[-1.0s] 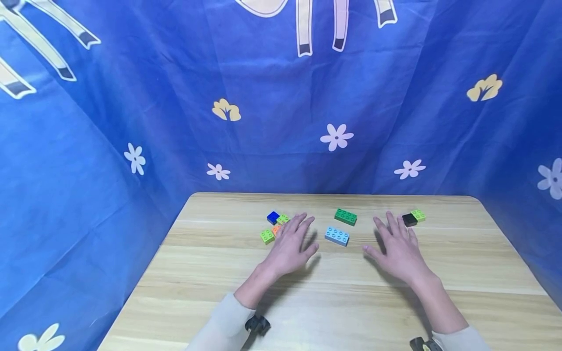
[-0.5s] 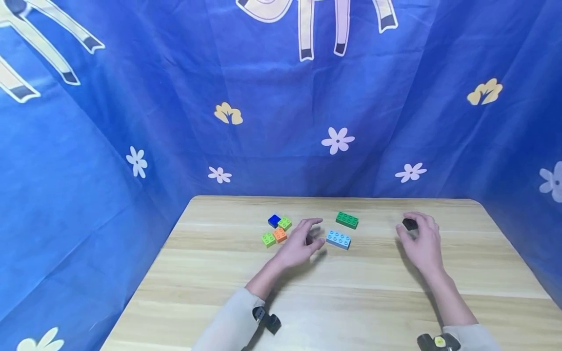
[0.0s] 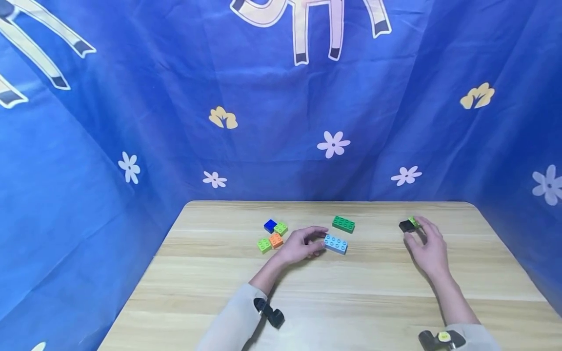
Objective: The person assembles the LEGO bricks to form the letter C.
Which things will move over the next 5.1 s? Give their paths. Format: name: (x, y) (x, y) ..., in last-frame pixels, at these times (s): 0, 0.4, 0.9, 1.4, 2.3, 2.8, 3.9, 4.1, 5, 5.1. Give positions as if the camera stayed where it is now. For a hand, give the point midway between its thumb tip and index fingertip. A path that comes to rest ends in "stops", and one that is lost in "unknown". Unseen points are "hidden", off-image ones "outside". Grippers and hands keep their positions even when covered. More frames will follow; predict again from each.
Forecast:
lime green 2x2 LEGO brick: (414, 221) (413, 223) (414, 233) (413, 235) (397, 237) (375, 243) (354, 247) (355, 247) (350, 243) (349, 243)
right hand: (397, 226) (398, 229) (399, 234) (397, 236) (381, 239) (359, 246) (338, 252) (337, 251) (333, 249) (333, 248)

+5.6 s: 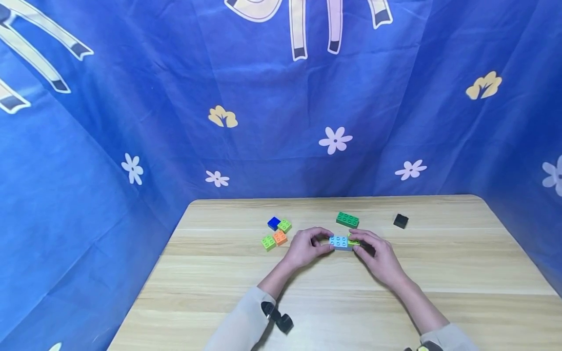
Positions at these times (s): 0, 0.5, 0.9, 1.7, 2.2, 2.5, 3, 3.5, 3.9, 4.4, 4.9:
left hand: (319, 243) (319, 243) (319, 243) (319, 243) (319, 243) (319, 243) (318, 243) (309, 241) (293, 248) (264, 242) (249, 237)

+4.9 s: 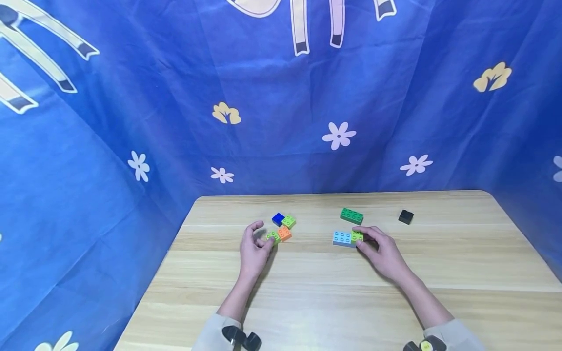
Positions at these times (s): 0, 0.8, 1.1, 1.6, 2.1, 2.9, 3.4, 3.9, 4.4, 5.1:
light blue 2x4 LEGO brick: (344, 238) (345, 238) (344, 238) (344, 240) (340, 244) (327, 254) stops
lime green 2x2 LEGO brick: (357, 236) (357, 236) (357, 236) (356, 237) (352, 242) (339, 250) stops
lime green 2x2 LEGO brick: (273, 237) (272, 236) (273, 235) (277, 231) (301, 242) (308, 248) (310, 251) stops
left hand: (253, 233) (259, 237) (260, 237) (265, 233) (288, 243) (295, 250) (298, 253) (300, 255) stops
right hand: (341, 237) (341, 236) (341, 236) (340, 238) (335, 242) (324, 251) stops

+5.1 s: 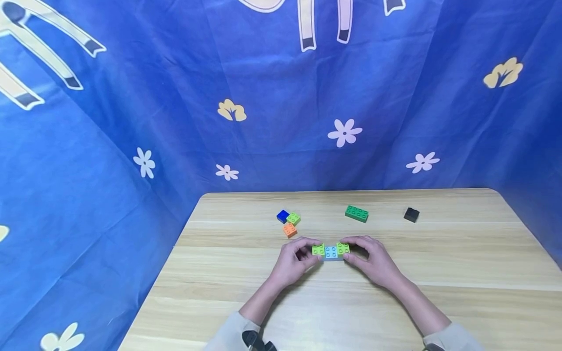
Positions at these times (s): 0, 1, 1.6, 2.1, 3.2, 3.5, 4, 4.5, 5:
orange 2x2 LEGO brick: (290, 230) (291, 229) (291, 231) (295, 235) (300, 233) (309, 239) (316, 245) stops
left hand: (307, 253) (281, 231) (278, 233) (283, 239) (289, 236) (297, 241) (303, 247) stops

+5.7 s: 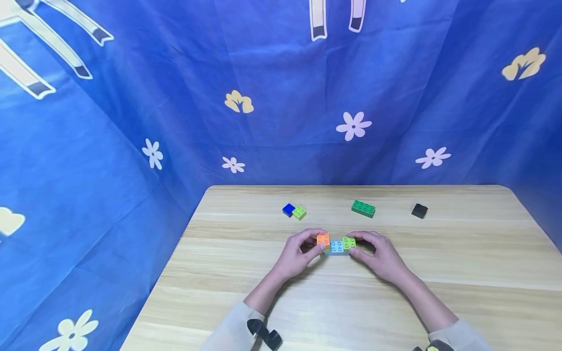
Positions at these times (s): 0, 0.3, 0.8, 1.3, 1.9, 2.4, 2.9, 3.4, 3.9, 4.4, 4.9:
dark blue 2x2 LEGO brick: (289, 210) (289, 210) (289, 210) (289, 210) (289, 210) (289, 210) (289, 208) (287, 208) (283, 202) (312, 218) (324, 232)
left hand: (312, 241) (311, 242) (311, 243) (311, 241) (299, 232) (265, 202) (273, 209) (272, 209) (268, 203) (296, 218) (309, 233)

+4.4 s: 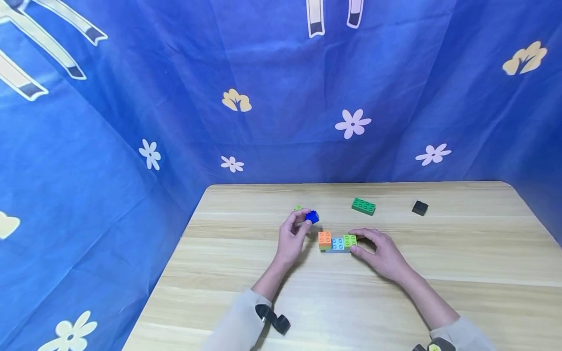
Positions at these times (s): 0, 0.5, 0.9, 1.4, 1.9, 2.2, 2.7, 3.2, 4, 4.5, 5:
light blue 2x4 LEGO brick: (338, 245) (339, 245) (339, 245) (340, 245) (340, 245) (340, 245) (340, 245) (340, 245) (341, 245) (348, 235) (349, 235)
lime green 2x2 LEGO brick: (350, 240) (352, 241) (351, 240) (351, 240) (351, 240) (351, 240) (352, 240) (352, 240) (353, 240) (360, 231) (361, 231)
lime green 2x2 LEGO brick: (325, 248) (327, 248) (329, 248) (330, 247) (329, 248) (330, 247) (330, 249) (330, 248) (330, 249) (336, 239) (337, 236)
orange 2x2 LEGO brick: (325, 238) (328, 242) (328, 244) (330, 244) (331, 243) (331, 243) (331, 244) (331, 244) (332, 245) (338, 235) (337, 233)
dark blue 2x2 LEGO brick: (312, 217) (324, 231) (325, 234) (326, 235) (327, 234) (327, 233) (327, 234) (327, 234) (328, 235) (335, 223) (336, 224)
left hand: (295, 217) (308, 232) (312, 237) (312, 240) (313, 238) (313, 237) (315, 238) (315, 238) (317, 234) (323, 220) (283, 199)
right hand: (336, 241) (337, 242) (337, 241) (337, 241) (337, 241) (338, 240) (338, 241) (338, 241) (336, 241) (343, 231) (347, 228)

